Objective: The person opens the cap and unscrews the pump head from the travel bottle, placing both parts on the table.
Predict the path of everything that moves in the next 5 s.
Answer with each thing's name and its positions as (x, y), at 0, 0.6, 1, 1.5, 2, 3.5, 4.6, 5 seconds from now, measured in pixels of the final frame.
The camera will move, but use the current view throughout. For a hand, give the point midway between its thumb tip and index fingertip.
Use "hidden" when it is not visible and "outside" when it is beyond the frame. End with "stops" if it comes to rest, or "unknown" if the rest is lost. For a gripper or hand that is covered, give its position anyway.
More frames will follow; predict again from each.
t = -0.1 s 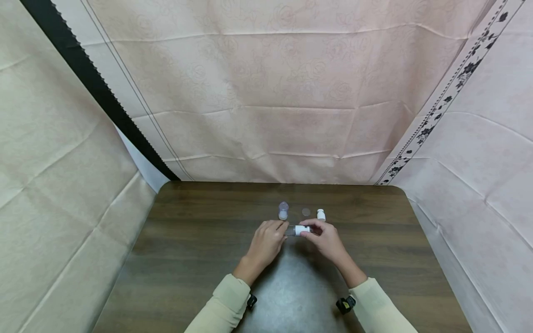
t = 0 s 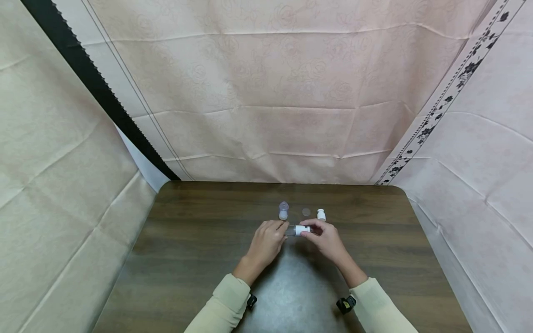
clear plastic travel bottle: (287, 231) (289, 234) (290, 237) (289, 238) (280, 237) stops
white pump head: (302, 230) (303, 233) (305, 235) (303, 236) (294, 233) (286, 229) (287, 230) (292, 232)
left hand: (286, 230) (287, 233) (289, 235) (287, 238) (280, 237) stops

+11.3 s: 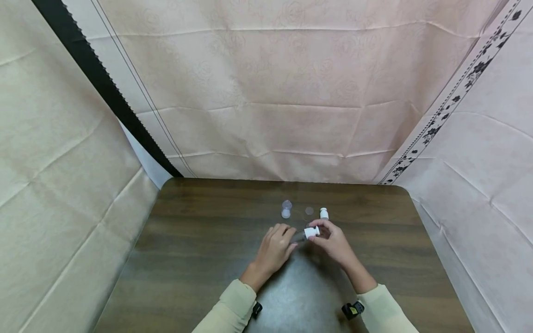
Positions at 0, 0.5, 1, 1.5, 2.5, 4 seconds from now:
clear plastic travel bottle: (297, 238) (297, 237) (295, 234) (291, 233) (290, 232) (282, 228)
white pump head: (311, 232) (311, 230) (322, 225) (329, 229) (328, 234) (328, 235)
left hand: (295, 238) (295, 238) (291, 236) (288, 234) (286, 234) (283, 227)
right hand: (308, 231) (306, 230) (318, 225) (327, 229) (325, 233) (330, 226)

